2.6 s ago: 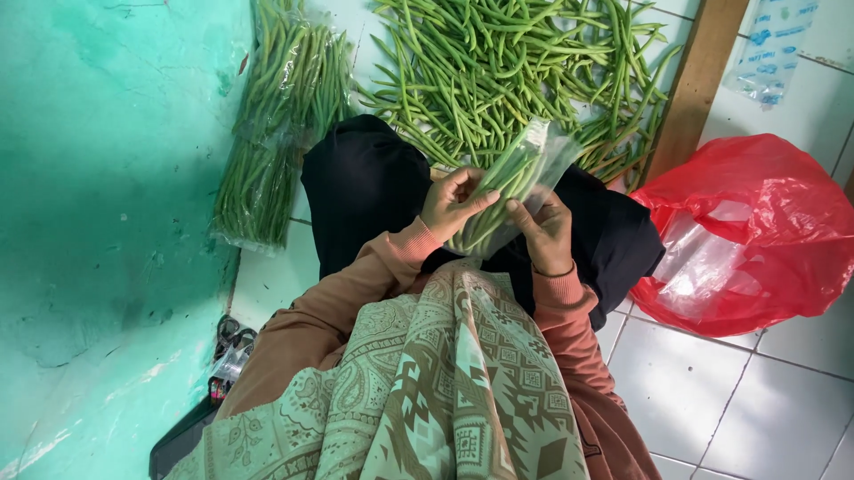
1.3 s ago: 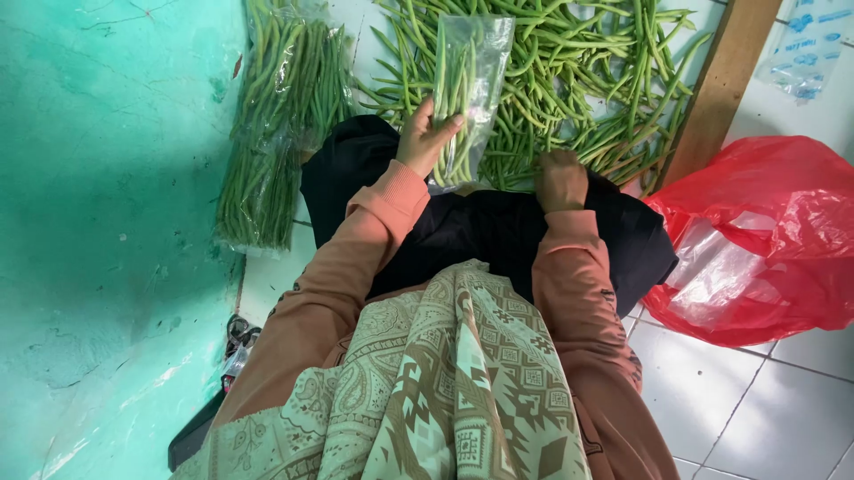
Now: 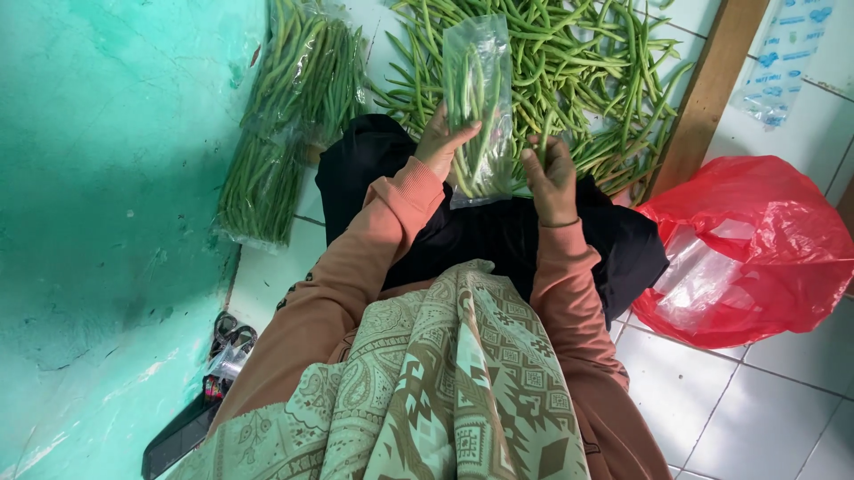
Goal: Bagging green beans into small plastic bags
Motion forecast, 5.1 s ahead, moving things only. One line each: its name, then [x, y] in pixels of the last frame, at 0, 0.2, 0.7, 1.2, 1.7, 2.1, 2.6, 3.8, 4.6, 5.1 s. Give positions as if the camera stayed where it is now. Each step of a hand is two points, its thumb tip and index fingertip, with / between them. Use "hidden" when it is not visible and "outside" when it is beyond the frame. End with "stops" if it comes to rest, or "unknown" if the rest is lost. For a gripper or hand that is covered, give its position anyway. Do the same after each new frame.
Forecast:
clear bag of green beans: [478, 109] [473, 111] [473, 102] [473, 104] [467, 103] [468, 107] [474, 114] [515, 144] [516, 147] [505, 145]
single green bean: [543, 144] [524, 147] [518, 148] [505, 151] [506, 151] [509, 155] [532, 169] [598, 151] [546, 144] hidden
left hand: [480, 122]/[470, 91] [492, 139]/[469, 93] [482, 134]/[468, 107] [484, 135]/[465, 111] [489, 138]/[472, 120] [495, 140]/[480, 134] [492, 131]/[492, 121] [492, 153]/[500, 136] [503, 148]/[503, 140] [503, 162]/[502, 152]
right hand: [527, 150]/[531, 138] [511, 148]/[514, 133] [499, 153]/[516, 136] [471, 170]/[502, 143] [498, 158]/[516, 146] [493, 164]/[510, 151] [521, 166]/[539, 145] [642, 162]/[648, 171] [554, 148]/[562, 140] [532, 151]/[530, 140]

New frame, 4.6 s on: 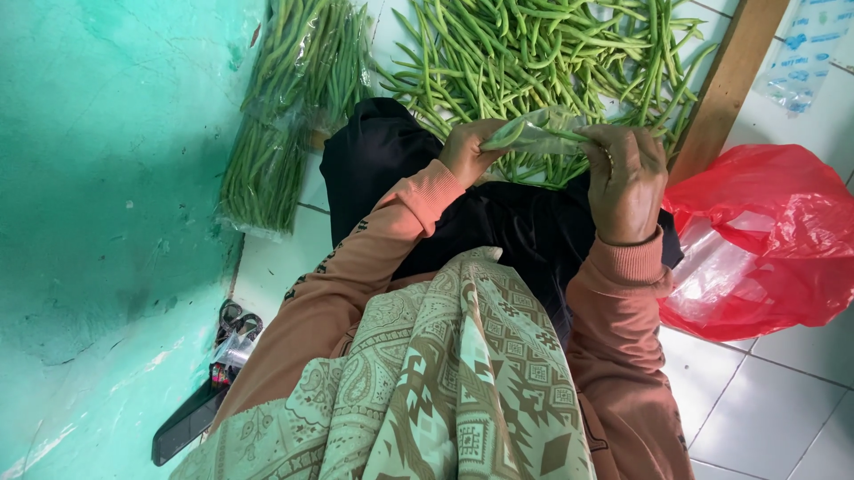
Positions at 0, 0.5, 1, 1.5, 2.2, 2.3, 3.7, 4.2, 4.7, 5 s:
clear bag of green beans: [534, 136] [524, 135] [521, 136] [513, 145] [614, 150] [599, 152] [268, 169] [257, 173] stops
left hand: [519, 137]/[519, 128] [517, 151]/[516, 139] [522, 157]/[527, 139] [517, 127]/[508, 134] [544, 194]/[547, 170] [528, 194]/[532, 169] [293, 221]/[255, 196] [369, 180]/[342, 137] [502, 129]/[494, 71] [516, 64]/[493, 16]
right hand: [577, 139]/[585, 131] [553, 142]/[551, 130] [564, 135]/[584, 111] [509, 175]/[508, 158] [589, 162]/[609, 144] [597, 163]/[606, 135] [263, 184]/[261, 149] [370, 207]/[357, 179] [540, 192]/[555, 166] [553, 136]/[593, 93]

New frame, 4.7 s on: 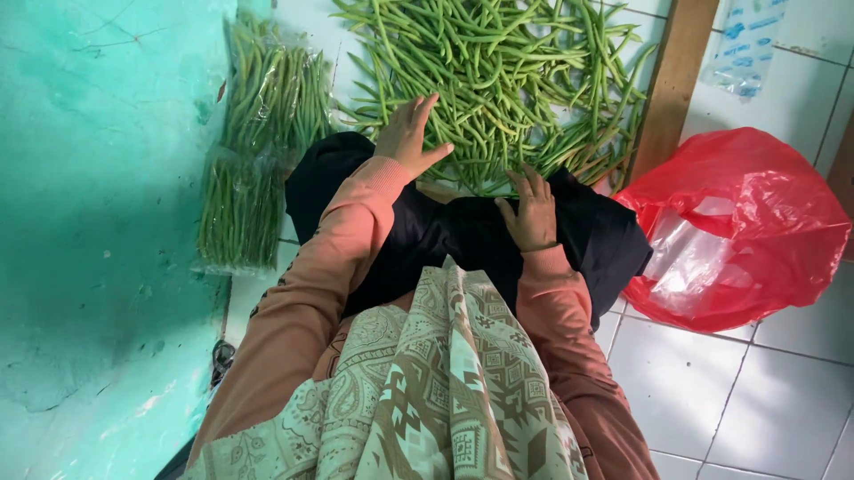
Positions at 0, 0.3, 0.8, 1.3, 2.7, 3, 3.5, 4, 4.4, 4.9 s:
pile of loose green beans: [494, 80] [494, 80] [493, 72] [498, 78] [489, 81] [482, 80] [475, 73] [477, 66] [465, 61] [480, 76]
left hand: [452, 144]/[434, 92] [459, 84]/[431, 45] [442, 44]/[401, 26] [471, 87]/[459, 71] [478, 107]/[511, 65] [476, 105]/[509, 64] [474, 106]/[487, 85] [469, 119]/[487, 82] [463, 129]/[480, 95] [478, 123]/[466, 111]
right hand: [499, 199]/[509, 172] [500, 144]/[528, 100] [448, 77]/[471, 6] [485, 90]/[493, 37] [601, 2]/outside outside [493, 25]/outside [502, 97]/[520, 28] [428, 18]/outside [396, 42]/[409, 12]

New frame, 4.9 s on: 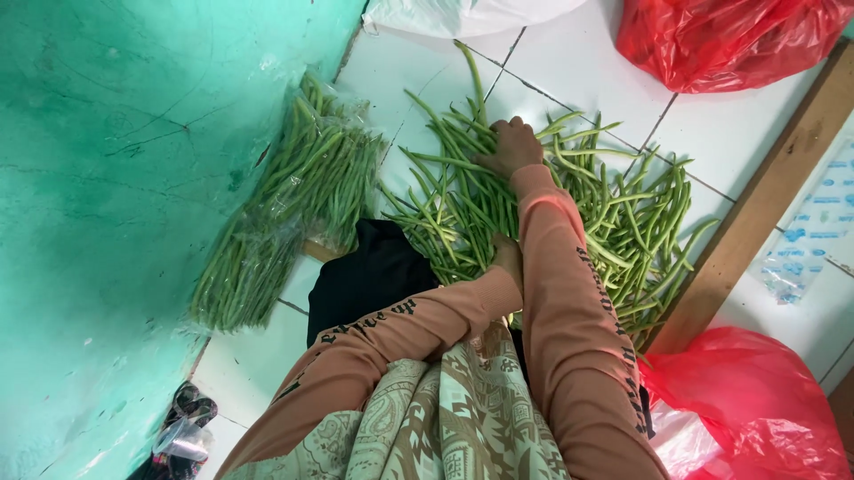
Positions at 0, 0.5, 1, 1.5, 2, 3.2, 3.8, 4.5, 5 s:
pile of loose green beans: [547, 220] [564, 231] [570, 250] [581, 245] [569, 224] [562, 235] stops
small clear plastic bag: hidden hidden hidden hidden hidden hidden hidden [699, 465] outside
left hand: [528, 259]/[521, 245] [509, 197]/[510, 163] [514, 240]/[496, 189] [549, 234]/[542, 190] [519, 259]/[520, 211] [504, 306]/[492, 300] [659, 447]/[693, 426] [655, 462]/[654, 450] outside
right hand: [473, 159]/[495, 130] [514, 249]/[508, 236] [553, 346]/[617, 319] [570, 310]/[597, 283] [544, 324]/[572, 291] [548, 363]/[553, 351] [591, 433]/[611, 424] outside outside

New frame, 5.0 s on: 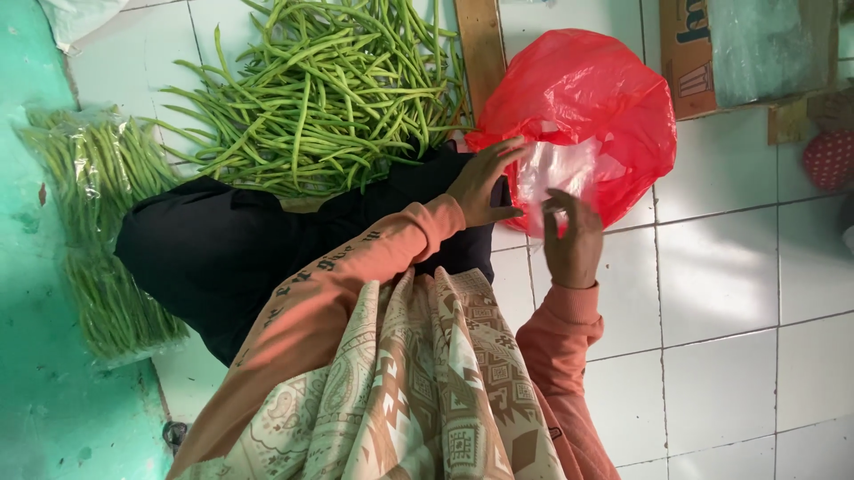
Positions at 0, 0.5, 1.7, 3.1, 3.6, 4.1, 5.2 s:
small clear plastic bag: [550, 193] [499, 219] [430, 213] [338, 219] [289, 214] [148, 141] [215, 144]
left hand: [529, 216]/[531, 147] [454, 223]/[464, 199] [410, 221]/[409, 206] [300, 195]/[310, 188] [258, 212]/[260, 201] [147, 160]/[146, 166] [198, 160]/[194, 157]
right hand: [546, 205]/[549, 190] [558, 221]/[574, 210] [449, 202]/[466, 158] [347, 211]/[368, 168] [319, 191]/[321, 189] [377, 146]/[377, 139] [414, 98]/[416, 88]

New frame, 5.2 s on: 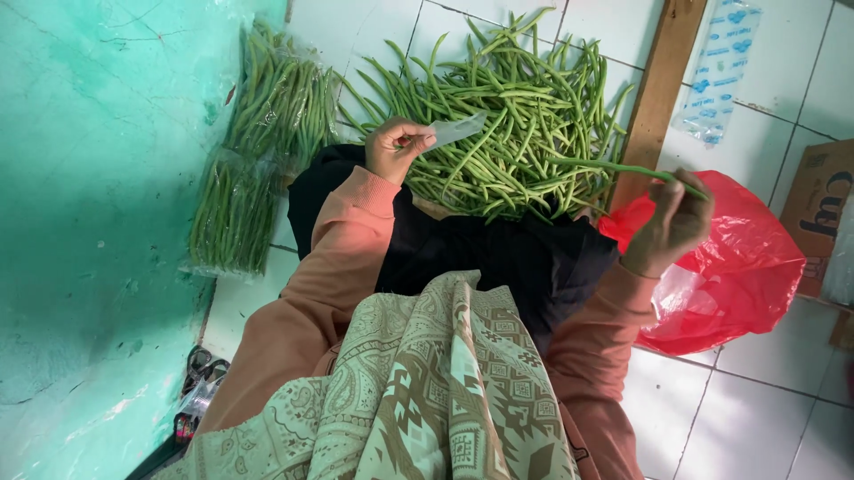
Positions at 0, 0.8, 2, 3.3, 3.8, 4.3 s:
small clear plastic bag: [454, 131] [525, 191] [469, 110] [531, 197] [530, 204] [543, 255]
single green bean: [630, 168] [645, 216] hidden hidden hidden hidden
single green bean: hidden hidden [544, 175] [666, 242] [665, 255] [607, 236]
left hand: [433, 136]/[429, 132] [500, 193]/[498, 186] [439, 128]/[440, 121] [507, 193]/[506, 188] [507, 197]/[506, 193] [538, 235]/[541, 234]
right hand: [678, 183]/[679, 175] [697, 242]/[694, 233] [545, 180]/[548, 165] [725, 256]/[734, 235] [712, 246]/[711, 223] [559, 222]/[564, 214]

